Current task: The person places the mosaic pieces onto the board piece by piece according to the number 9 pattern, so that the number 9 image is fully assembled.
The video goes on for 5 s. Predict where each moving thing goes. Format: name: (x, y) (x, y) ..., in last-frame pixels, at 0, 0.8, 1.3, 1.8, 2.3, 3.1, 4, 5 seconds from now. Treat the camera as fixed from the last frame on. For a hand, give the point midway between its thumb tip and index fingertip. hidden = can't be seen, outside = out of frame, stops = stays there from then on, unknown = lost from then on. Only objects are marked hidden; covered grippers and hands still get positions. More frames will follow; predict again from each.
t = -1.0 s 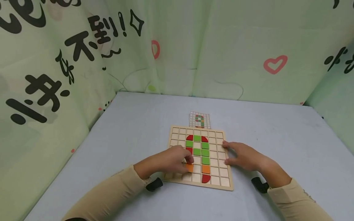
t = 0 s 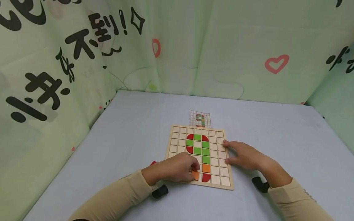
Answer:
left hand: (199, 173) (201, 174) (201, 174) (202, 175) (201, 175) (202, 174) (188, 163) (168, 156)

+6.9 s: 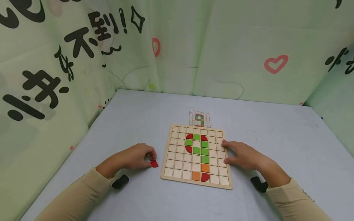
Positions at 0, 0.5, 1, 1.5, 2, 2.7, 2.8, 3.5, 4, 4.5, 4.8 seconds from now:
red quarter-circle mosaic tile: (154, 164) (155, 163) (154, 162) (159, 159) (170, 161) (181, 167) (182, 168) (185, 173) (186, 174) stops
left hand: (158, 162) (161, 161) (162, 161) (165, 159) (177, 161) (189, 166) (190, 168) (192, 172) stops

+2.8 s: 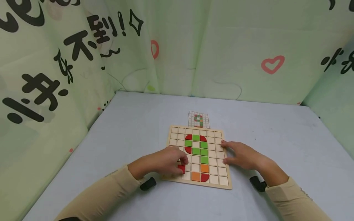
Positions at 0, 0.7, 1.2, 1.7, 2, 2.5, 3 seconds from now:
red quarter-circle mosaic tile: (181, 169) (184, 174) (185, 175) stops
left hand: (189, 169) (192, 173) stops

